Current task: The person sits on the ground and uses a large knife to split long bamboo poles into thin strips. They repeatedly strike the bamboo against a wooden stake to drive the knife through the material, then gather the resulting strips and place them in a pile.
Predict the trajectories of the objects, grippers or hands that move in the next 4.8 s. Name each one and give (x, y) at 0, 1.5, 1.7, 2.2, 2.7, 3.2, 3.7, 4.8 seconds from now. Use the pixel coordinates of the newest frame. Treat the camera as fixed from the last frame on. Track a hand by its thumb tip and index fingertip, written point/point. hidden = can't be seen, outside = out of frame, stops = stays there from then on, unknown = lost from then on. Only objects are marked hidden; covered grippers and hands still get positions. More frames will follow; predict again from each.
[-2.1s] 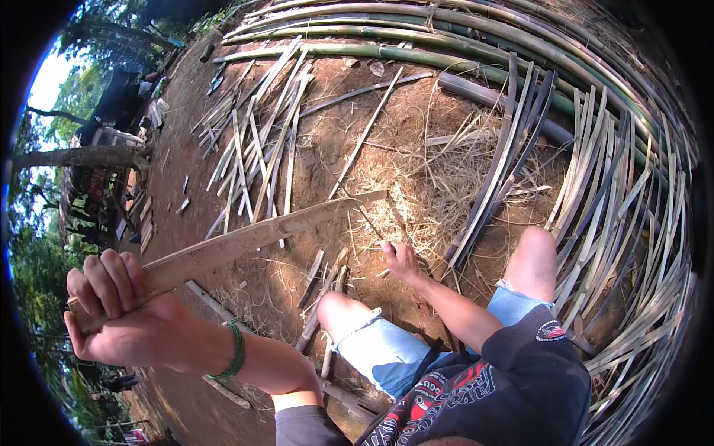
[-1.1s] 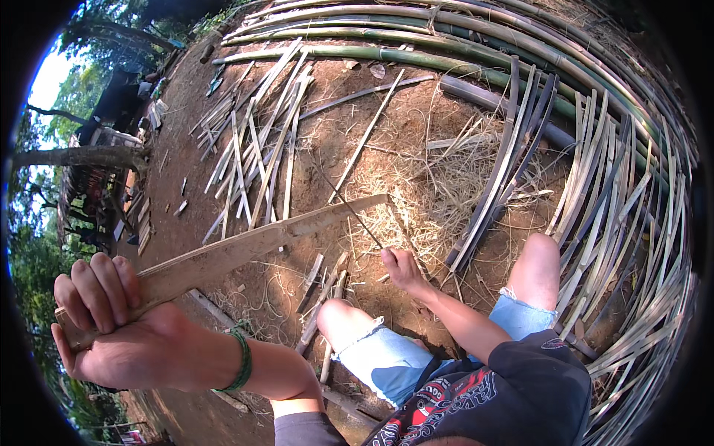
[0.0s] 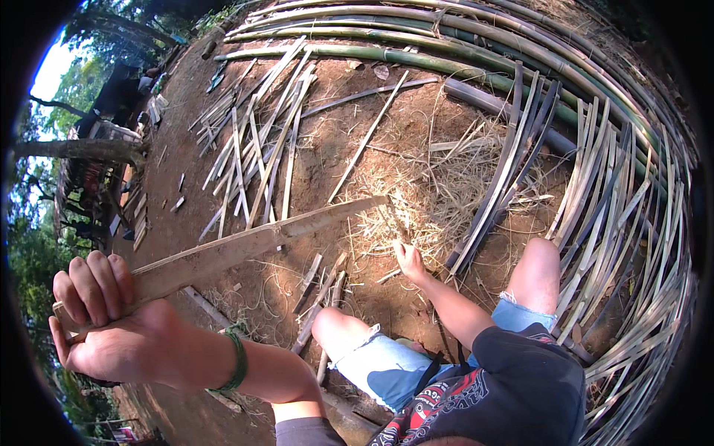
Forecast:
large machete with dark handle: (396, 223) (408, 220) (388, 226) (395, 223) (400, 205) (378, 182) (365, 163) (276, 337)
flat bamboo slat, pale inside with dark back: (262, 237) (283, 254) (270, 273) (285, 253) (195, 308) (264, 286) (297, 287) (394, 322)
left hand: (62, 314)/(85, 320) (68, 376)/(110, 353) (77, 404)/(118, 385) (73, 372)/(109, 363) unknown
right hand: (396, 240)/(399, 254) (414, 239)/(418, 252) (394, 240)/(401, 257) (407, 238)/(408, 257) (411, 230)/(416, 251) (435, 274)/(431, 302) (486, 343)/(479, 339) (451, 417)/(474, 374)

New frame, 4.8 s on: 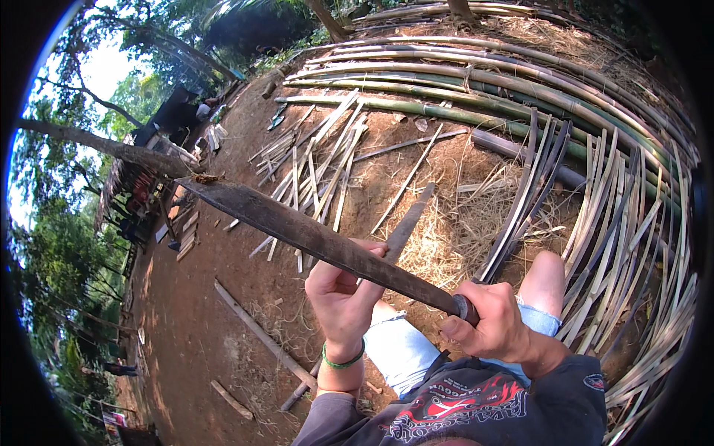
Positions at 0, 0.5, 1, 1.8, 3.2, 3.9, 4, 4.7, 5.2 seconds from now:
large machete with dark handle: (335, 250) (349, 254) (356, 251) (373, 242) (351, 256) (378, 255) (345, 312) (350, 301) (422, 249)
flat bamboo slat, pale inside with dark back: (399, 237) (410, 236) (419, 235) (417, 229) (388, 244) (388, 245) (387, 246) (383, 251) (376, 244)
left hand: (385, 267)/(376, 248) (393, 270)/(386, 254) (377, 274)/(347, 238) (394, 331)/(341, 281) (349, 290)/(335, 290) (341, 297)/(331, 296) (338, 299)/(328, 298) (342, 302)/(335, 306) (324, 296)/(313, 297)
right hand: (435, 327)/(459, 312) (439, 326)/(471, 311) (455, 318)/(482, 310) (453, 300)/(475, 302) (415, 304)/(428, 313) (430, 307)/(443, 312) (425, 324)/(438, 324) (431, 331)/(448, 328) (445, 282)/(455, 294)

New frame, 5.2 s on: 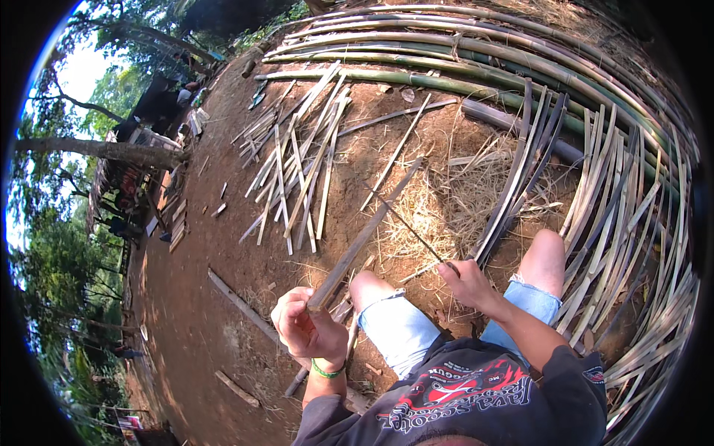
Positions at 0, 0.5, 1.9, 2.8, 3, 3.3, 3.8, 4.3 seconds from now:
large machete with dark handle: (415, 233) (366, 230) (406, 221) (390, 207) (381, 214) (376, 244) (385, 241) (391, 237)
flat bamboo slat, pale inside with dark back: (363, 239) (363, 246) (371, 241) (338, 231) (351, 235) (371, 264) (385, 258) (387, 250)
left hand: (309, 299)/(298, 303) (327, 298)/(312, 296) (325, 310)/(314, 313) (268, 294)/(272, 261) (255, 319)/(292, 299) (267, 373)/(302, 354) (289, 390)/(324, 377) (289, 392)/(328, 379)
right hand: (440, 269)/(451, 279) (425, 282)/(434, 286) (433, 256)/(443, 268) (422, 238)/(431, 261) (419, 259)/(430, 279) (420, 282)/(430, 295) (424, 285)/(433, 297) (430, 274)/(440, 287)

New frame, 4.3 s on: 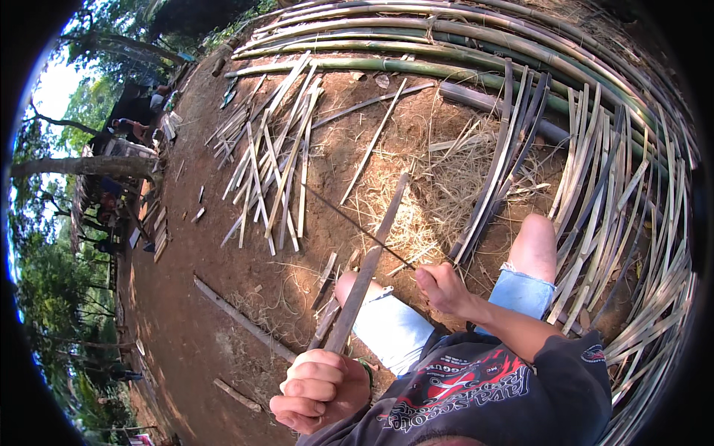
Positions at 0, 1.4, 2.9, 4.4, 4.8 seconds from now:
large machete with dark handle: (371, 236) (378, 247) (401, 211) (411, 212) (401, 213)
flat bamboo slat, pale inside with dark back: (369, 262) (371, 266) (349, 232) (342, 244) (308, 220)
left hand: (283, 427)/(322, 408) (273, 426)/(309, 409) (165, 433)/(200, 401) (171, 412)/(201, 404) (113, 313)/(144, 309)
right hand: (417, 274)/(429, 285) (422, 257)/(435, 274) (423, 242)/(433, 262) (421, 238)/(426, 257) (415, 234)/(418, 251)

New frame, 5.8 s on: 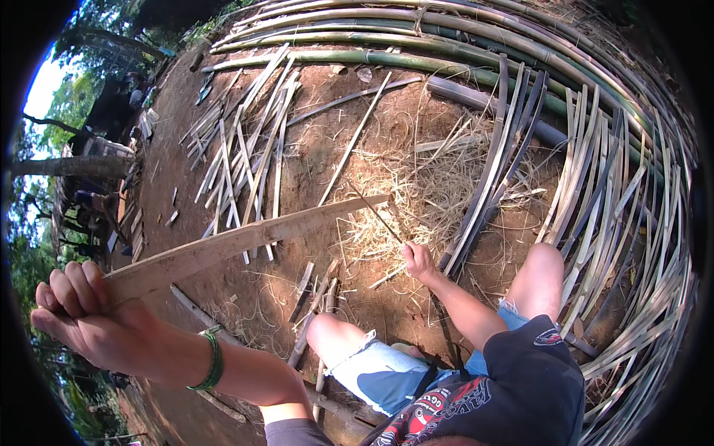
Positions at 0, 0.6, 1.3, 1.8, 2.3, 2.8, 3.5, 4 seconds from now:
large machete with dark handle: (383, 221) (389, 158) (422, 208) (425, 215) (424, 223) (431, 235) (373, 200) (406, 224)
flat bamboo slat, pale inside with dark back: (251, 236) (239, 207) (257, 178) (260, 185) (263, 187) (257, 163) (271, 152) (246, 170)
left hand: (42, 299)/(63, 287) (34, 225)/(57, 206) (47, 184)/(71, 169) (38, 197)/(65, 180) (41, 198)/(63, 189) unknown
right hand: (414, 236)/(420, 252) (404, 205)/(401, 223) (424, 219)/(425, 243) (422, 223)/(423, 243) (418, 234)/(418, 256) (433, 246)/(432, 258) (401, 242)/(397, 250) (425, 243)/(425, 252)

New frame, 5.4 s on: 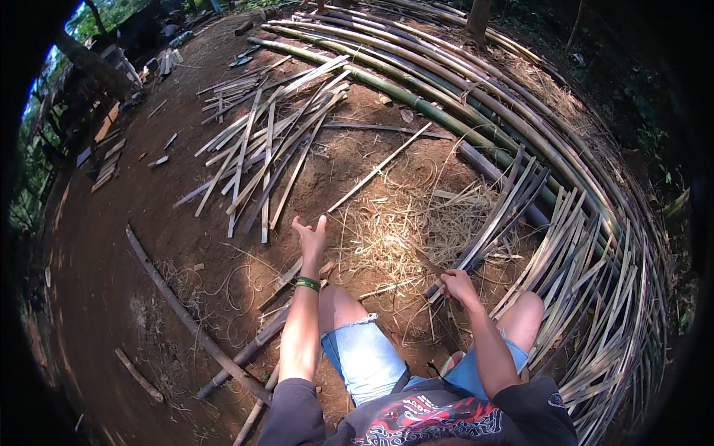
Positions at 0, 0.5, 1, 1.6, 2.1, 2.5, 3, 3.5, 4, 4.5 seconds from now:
large machete with dark handle: (432, 266) (431, 268) (491, 281) (593, 288) (591, 298) (591, 303) (588, 304) (589, 313) (595, 329) (597, 327)
long gray bamboo slat: (494, 223) (494, 223) (494, 223) (494, 223) (505, 234) (508, 233) (507, 240) (505, 238) (521, 241) (562, 274)
left hand: (318, 215)/(292, 216) (416, 239)/(397, 232) (431, 219)/(425, 218) (436, 295)/(432, 279) (440, 295)/(440, 290) (448, 297)/(441, 282) (436, 290)/(434, 293) (444, 305)/(434, 294) (456, 306)/(446, 300) (497, 305)/(483, 296)
right hand: (443, 275)/(442, 275) (438, 278)/(436, 290) (502, 295)/(492, 302) (595, 323)/(588, 316) (590, 339)/(585, 329) (590, 343)/(584, 333) (589, 338)/(581, 329) (590, 351)/(583, 340) (592, 368)/(587, 353) (595, 378)/(589, 361)

